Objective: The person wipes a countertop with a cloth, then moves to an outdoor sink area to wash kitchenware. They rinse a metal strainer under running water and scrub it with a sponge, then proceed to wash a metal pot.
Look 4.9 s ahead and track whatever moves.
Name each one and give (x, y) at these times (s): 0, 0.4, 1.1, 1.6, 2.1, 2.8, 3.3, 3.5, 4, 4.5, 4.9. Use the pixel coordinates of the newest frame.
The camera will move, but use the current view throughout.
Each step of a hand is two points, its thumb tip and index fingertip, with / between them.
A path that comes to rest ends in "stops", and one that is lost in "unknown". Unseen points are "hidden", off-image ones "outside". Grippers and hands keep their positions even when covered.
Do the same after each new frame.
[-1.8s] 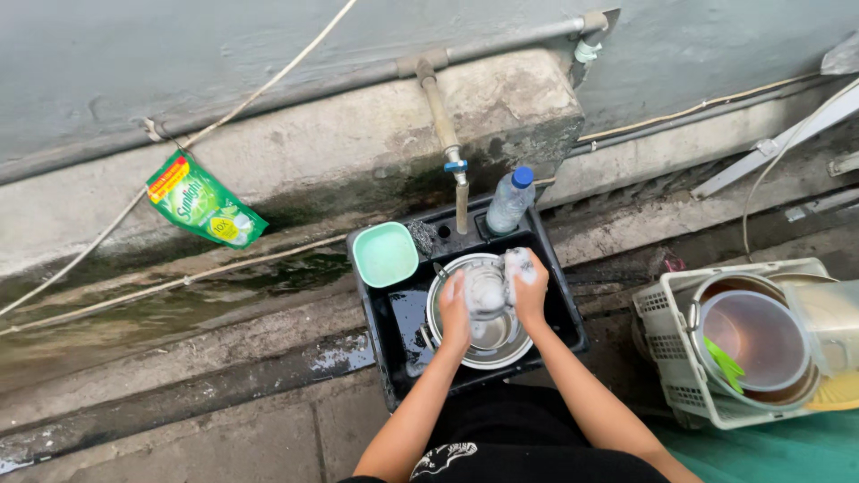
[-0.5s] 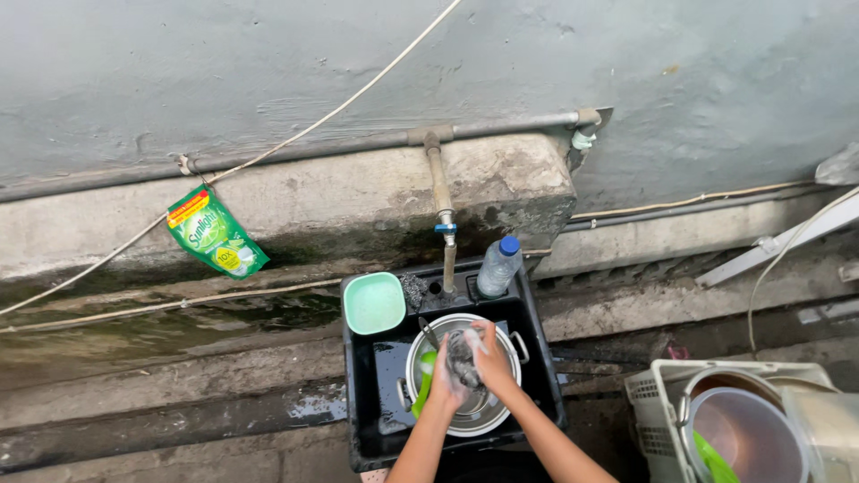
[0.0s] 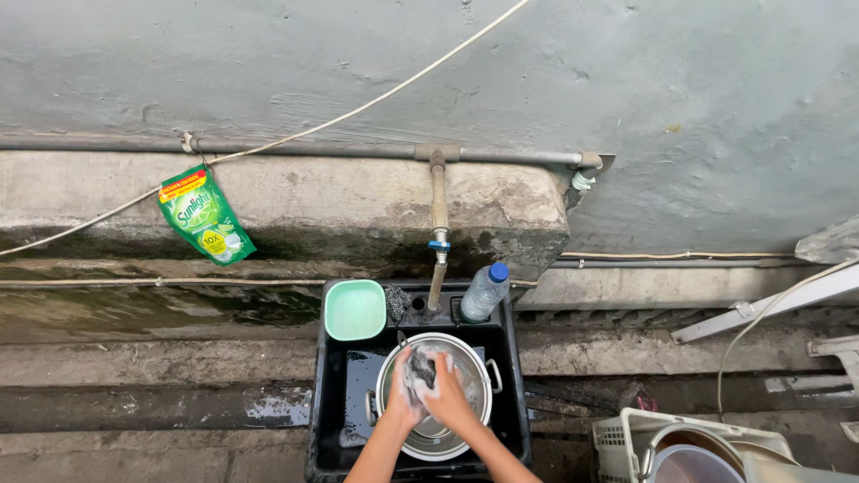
round clear plastic lid: (417, 374) (429, 387) (438, 374) (436, 369) (431, 373) (435, 381) stops
soapy steel wool scrubber: (425, 369) (435, 386) (445, 375) (444, 374) (439, 384) (442, 389) (441, 392) (442, 387) (437, 392) (444, 392) (444, 395)
left hand: (404, 351)/(431, 355) (429, 363)/(437, 363) (440, 354)/(446, 353) (441, 349)/(445, 346) (436, 350)/(441, 348) (441, 354)/(446, 356) (442, 347)/(446, 349) stops
right hand: (422, 381)/(427, 354) (432, 399)/(435, 371) (437, 381)/(442, 367) (436, 380)/(440, 361) (434, 385)/(433, 376) (433, 391)/(432, 381) (434, 385)/(432, 380) (434, 387)/(432, 381) (430, 394)/(430, 381) (436, 392)/(435, 384) (437, 396)/(435, 392)

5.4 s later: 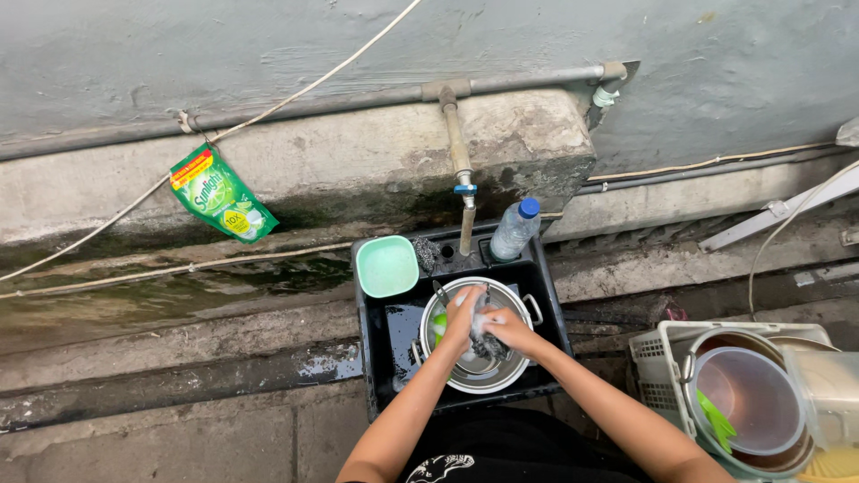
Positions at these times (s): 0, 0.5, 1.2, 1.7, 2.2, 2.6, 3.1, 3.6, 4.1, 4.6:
round clear plastic lid: (481, 319) (478, 319) (473, 316) (471, 307) (469, 298) (472, 298) (468, 301) (473, 297) (474, 311) (490, 298)
soapy steel wool scrubber: (486, 335) (484, 336) (478, 319) (476, 312) (518, 306) (505, 285) (521, 291) (514, 292) (482, 325) (497, 293)
left hand: (481, 289)/(484, 291) (474, 294)/(480, 293) (471, 291)/(479, 291) (464, 283)/(476, 286) (444, 275)/(473, 274) (455, 287)/(469, 282) (469, 300)/(462, 287) (466, 304)/(465, 284) (453, 288)/(478, 287) (466, 281)/(483, 274)
right hand: (483, 329)/(477, 330) (481, 329)/(473, 327) (478, 331)/(468, 323) (488, 323)/(478, 320) (531, 278)/(509, 277) (511, 281)/(512, 264) (543, 276)/(526, 269) (527, 288)/(525, 273) (475, 336)/(475, 309) (491, 296)/(504, 280)

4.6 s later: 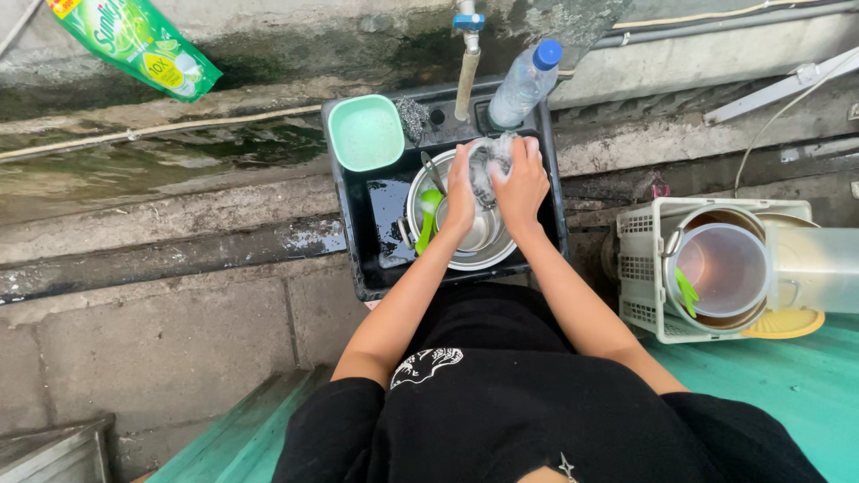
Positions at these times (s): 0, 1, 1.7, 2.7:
round clear plastic lid: (486, 172) (437, 197) (429, 194) (407, 198)
soapy steel wool scrubber: (493, 166) (452, 200) (371, 137) (371, 137)
small steel bowl: (475, 228) (475, 228) (475, 228) (486, 205)
left hand: (460, 152)/(479, 144) (404, 184)/(426, 175) (410, 180)/(419, 172) (397, 188)/(395, 173)
right hand: (487, 170)/(505, 151) (451, 209)/(446, 188) (457, 30)/(450, 4) (513, 196)/(499, 172)

